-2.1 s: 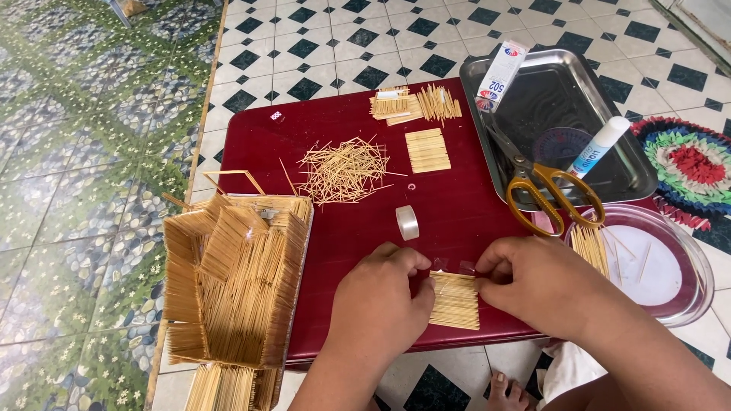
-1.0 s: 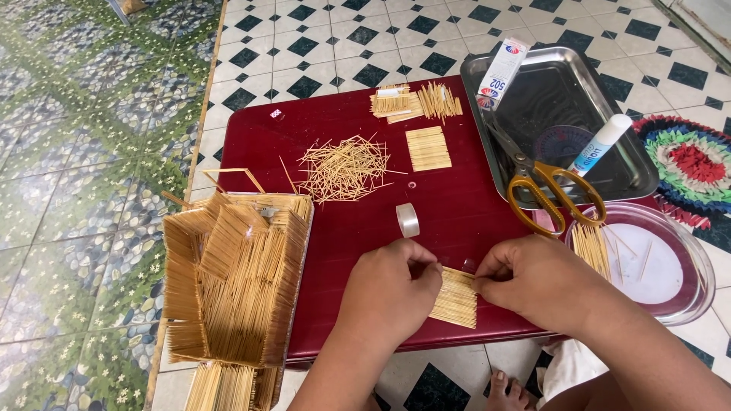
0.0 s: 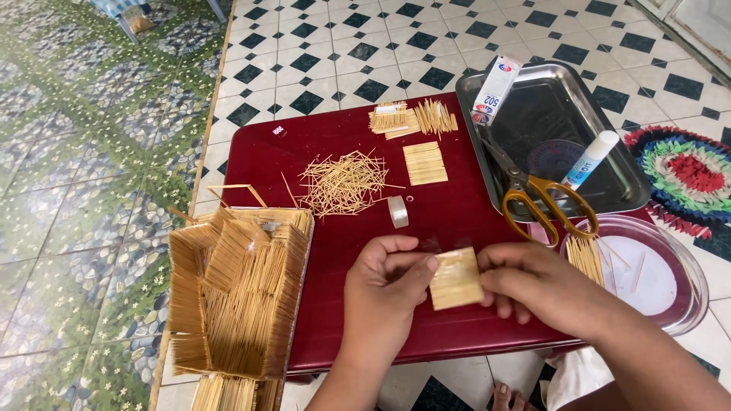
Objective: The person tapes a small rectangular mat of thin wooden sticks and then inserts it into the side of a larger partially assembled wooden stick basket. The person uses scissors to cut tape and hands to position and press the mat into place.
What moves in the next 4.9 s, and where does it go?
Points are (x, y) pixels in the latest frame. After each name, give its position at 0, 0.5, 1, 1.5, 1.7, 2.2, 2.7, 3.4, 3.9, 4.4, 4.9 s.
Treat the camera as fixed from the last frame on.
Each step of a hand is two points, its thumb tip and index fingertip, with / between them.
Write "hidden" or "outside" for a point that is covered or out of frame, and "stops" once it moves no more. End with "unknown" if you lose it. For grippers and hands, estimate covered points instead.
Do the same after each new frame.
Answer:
small rectangular wooden stick mat: (456, 279) (452, 267) (444, 250) (419, 247) (421, 249) (428, 255) (448, 255) (465, 233) (463, 236) (464, 233) (449, 227)
partially assembled wooden stick basket: (240, 297) (240, 297) (240, 297) (240, 297) (240, 297) (240, 297) (240, 297) (240, 297) (245, 301) (334, 323) (374, 315)
left hand: (435, 260)/(421, 247) (438, 272)/(434, 269) (428, 261)/(424, 267) (409, 254)/(410, 260) (408, 255)/(412, 266) (415, 260)/(415, 279) (394, 258)/(438, 270) (40, 270)/(70, 265) (190, 317)/(208, 294) (281, 367)/(301, 368) (300, 236)/(292, 190)
right hand: (483, 276)/(478, 296) (454, 272)/(445, 273) (448, 265)/(442, 264) (444, 281)/(442, 233) (446, 281)/(445, 226) (429, 269)/(437, 267) (450, 262)/(454, 252) (472, 230)/(466, 221) (469, 232)/(461, 224) (470, 229)/(463, 223) (461, 225)/(452, 218)

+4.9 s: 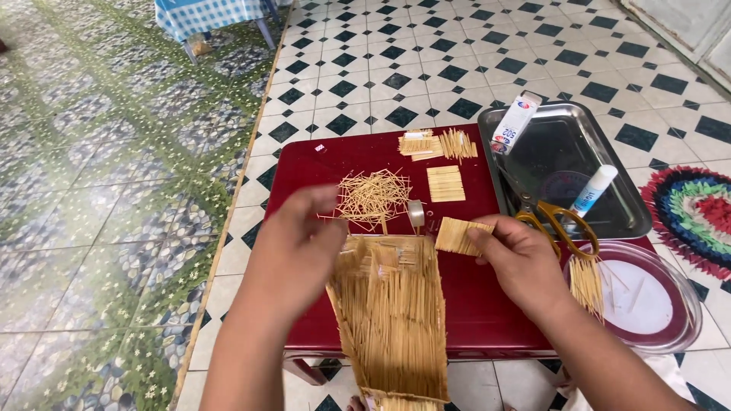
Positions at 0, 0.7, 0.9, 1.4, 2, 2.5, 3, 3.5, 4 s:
small rectangular wooden stick mat: (464, 236) (427, 240) (439, 229) (437, 229) (436, 230) (440, 223) (438, 221) (443, 221) (439, 233)
left hand: (342, 226)/(336, 192) (374, 217)/(387, 200) (374, 217)/(384, 202) (378, 214)/(390, 202) (377, 217)/(390, 206) (374, 215)/(385, 204) (375, 213)/(384, 205) (386, 228)/(387, 200) (419, 242)/(420, 220)
right hand: (474, 235)/(467, 229) (435, 231)/(425, 231) (452, 228)/(442, 224) (451, 225)/(440, 224) (451, 226)/(439, 224) (460, 216)/(444, 218) (459, 218)/(444, 218) (460, 214)/(446, 209) (453, 222)/(444, 215)

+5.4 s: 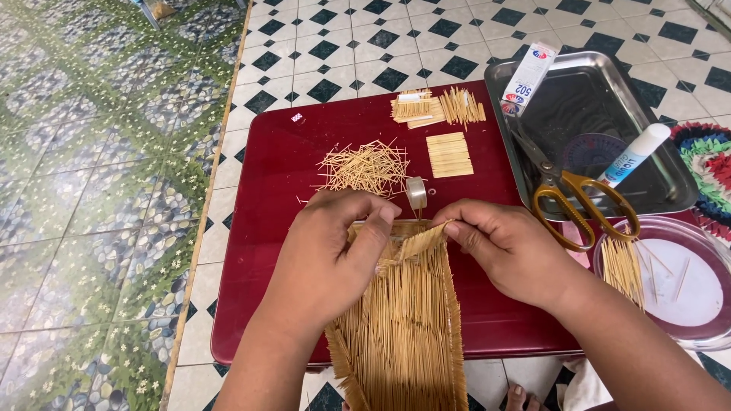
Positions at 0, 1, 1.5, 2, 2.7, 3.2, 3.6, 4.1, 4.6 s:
small rectangular wooden stick mat: (425, 241) (433, 234) (430, 237) (432, 235) (432, 222) (433, 230) (441, 222) (429, 241) (423, 247)
left hand: (387, 210)/(397, 220) (386, 250)/(391, 245) (381, 246)/(381, 254) (402, 241)/(395, 252) (402, 238)/(392, 251) (397, 239)/(394, 246) (386, 244)/(399, 230) (393, 249)/(401, 230) (422, 273)/(401, 230)
right hand: (449, 228)/(433, 230) (457, 218)/(444, 224) (458, 223)/(446, 229) (454, 226)/(447, 226) (412, 249)/(420, 215) (418, 255)/(427, 229) (434, 232)/(438, 216) (436, 237)/(422, 235) (437, 240)/(416, 233)

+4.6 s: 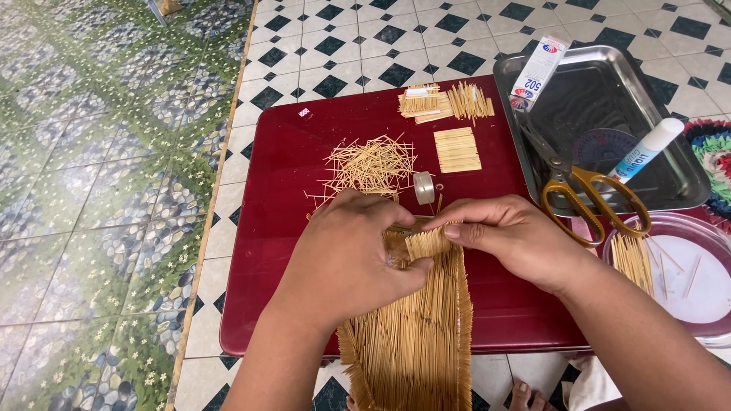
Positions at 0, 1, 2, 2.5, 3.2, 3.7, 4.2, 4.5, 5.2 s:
left hand: (431, 267)/(409, 224) (414, 252)/(407, 234) (413, 253)/(406, 235) (416, 254)/(407, 234) stops
right hand: (445, 234)/(424, 228) (456, 235)/(424, 231) (463, 240)/(435, 237) (466, 238)/(435, 232) (469, 246)/(456, 234) (473, 241)/(463, 232) (470, 243)/(460, 236) (470, 249)/(460, 241) (472, 250)/(459, 239)

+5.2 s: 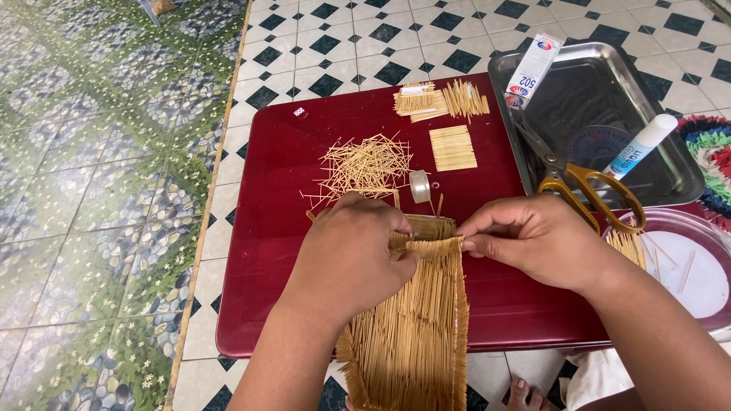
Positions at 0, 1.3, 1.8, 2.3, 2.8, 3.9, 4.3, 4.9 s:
left hand: (415, 255)/(408, 233) (412, 250)/(407, 232) (417, 248)/(415, 235) (422, 250)/(414, 236) (425, 253)/(417, 238) (415, 255)/(415, 244) (413, 259)/(409, 246) (399, 250)/(394, 253)
right hand: (468, 248)/(456, 237) (469, 251)/(457, 241) (469, 251)/(459, 246) (471, 252)/(464, 250) stops

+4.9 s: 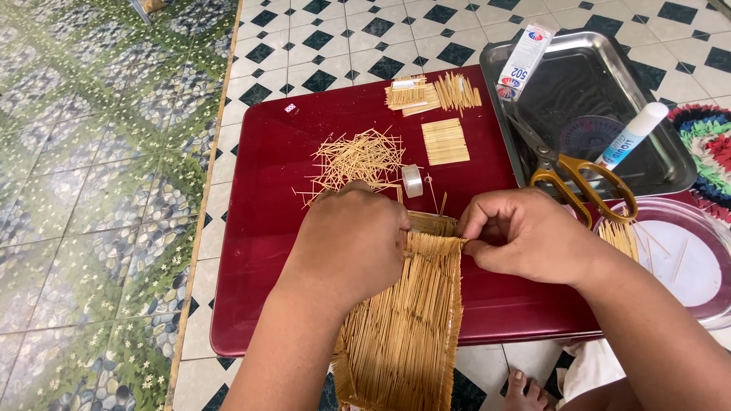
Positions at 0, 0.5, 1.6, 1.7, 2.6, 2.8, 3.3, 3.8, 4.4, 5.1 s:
left hand: (392, 245)/(387, 248) (394, 251)/(389, 246) (383, 240)/(386, 247) (385, 240)/(387, 251) (386, 235)/(394, 234) (386, 234)/(400, 234) (394, 231)/(403, 232) (390, 236)/(401, 236) (390, 236)/(397, 235) (377, 225)/(392, 228)

